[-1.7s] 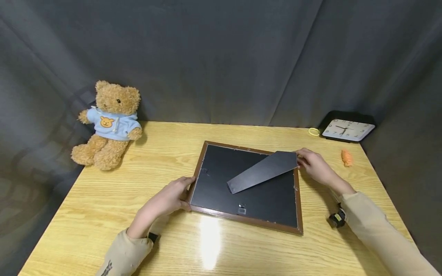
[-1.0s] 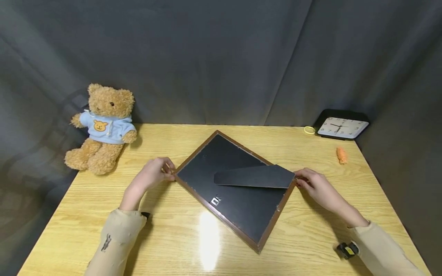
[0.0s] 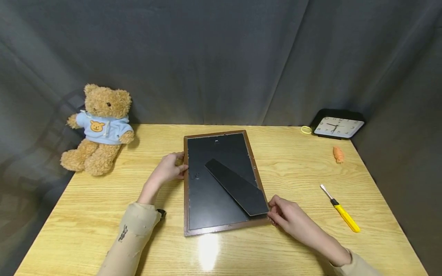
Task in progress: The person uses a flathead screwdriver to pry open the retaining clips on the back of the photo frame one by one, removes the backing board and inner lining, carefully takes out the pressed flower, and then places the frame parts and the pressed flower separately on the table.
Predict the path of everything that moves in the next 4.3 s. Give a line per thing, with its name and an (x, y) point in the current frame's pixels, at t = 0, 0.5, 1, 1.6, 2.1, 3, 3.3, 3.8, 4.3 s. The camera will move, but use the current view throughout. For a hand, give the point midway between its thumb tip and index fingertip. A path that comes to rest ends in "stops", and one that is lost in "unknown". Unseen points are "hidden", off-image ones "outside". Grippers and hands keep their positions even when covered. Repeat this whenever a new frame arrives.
black backing board with stand: (222, 179) (219, 177) (219, 177) (219, 177) (219, 176) (215, 174) stops
right hand: (271, 214) (261, 198) (231, 190) (232, 189) (232, 187) (233, 186) (231, 187) (239, 175) (253, 170)

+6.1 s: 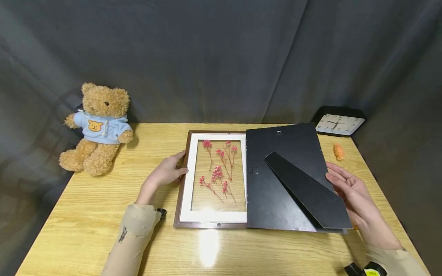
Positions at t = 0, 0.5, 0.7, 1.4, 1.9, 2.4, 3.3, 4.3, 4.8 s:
right hand: (331, 170) (334, 167) (335, 167) (321, 174) (329, 172) (326, 170) (311, 161) (233, 195) (237, 193)

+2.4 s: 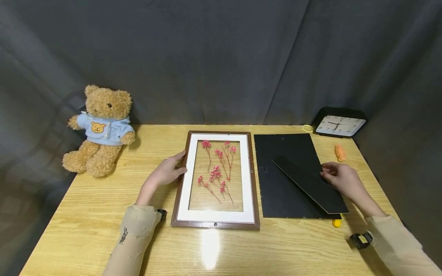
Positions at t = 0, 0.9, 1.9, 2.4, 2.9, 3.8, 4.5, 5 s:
small pink pressed flower sprig: (227, 191) (227, 191) (226, 190) (228, 191) (230, 191) (278, 227) (292, 237) (292, 239)
right hand: (327, 172) (311, 162) (233, 196) (237, 194) (239, 192) (290, 227) (301, 244) (293, 223)

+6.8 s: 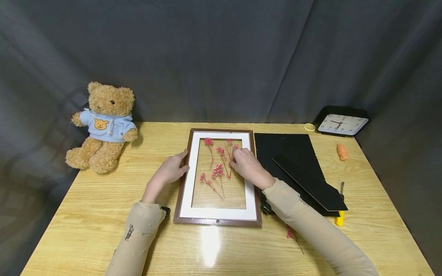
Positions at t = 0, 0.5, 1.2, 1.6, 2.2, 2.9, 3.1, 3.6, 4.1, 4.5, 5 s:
large branched pink pressed flower sprig: (229, 155) (224, 154) (231, 155) (242, 161) (275, 181) (307, 220) (311, 233) (324, 244) stops
right hand: (234, 164) (240, 165) (244, 163) (259, 171) (292, 194) (324, 236) (330, 246) (343, 262) (340, 256) (319, 231) (266, 197)

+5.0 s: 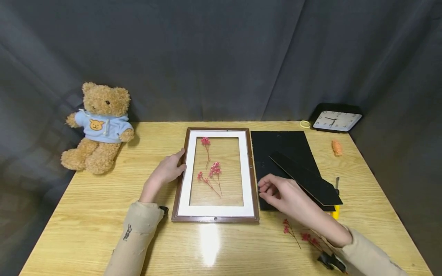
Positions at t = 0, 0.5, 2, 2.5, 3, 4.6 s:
pink pressed flower sprig with dense cluster: (216, 172) (216, 172) (216, 172) (218, 172) (221, 170) (310, 206)
right hand: (263, 194) (229, 178) (223, 172) (228, 173) (230, 171) (322, 216)

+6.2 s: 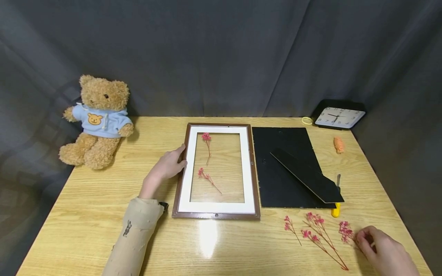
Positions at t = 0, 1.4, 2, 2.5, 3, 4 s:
right hand: (367, 243) (259, 153) (224, 151) (212, 151) (213, 151) (219, 152)

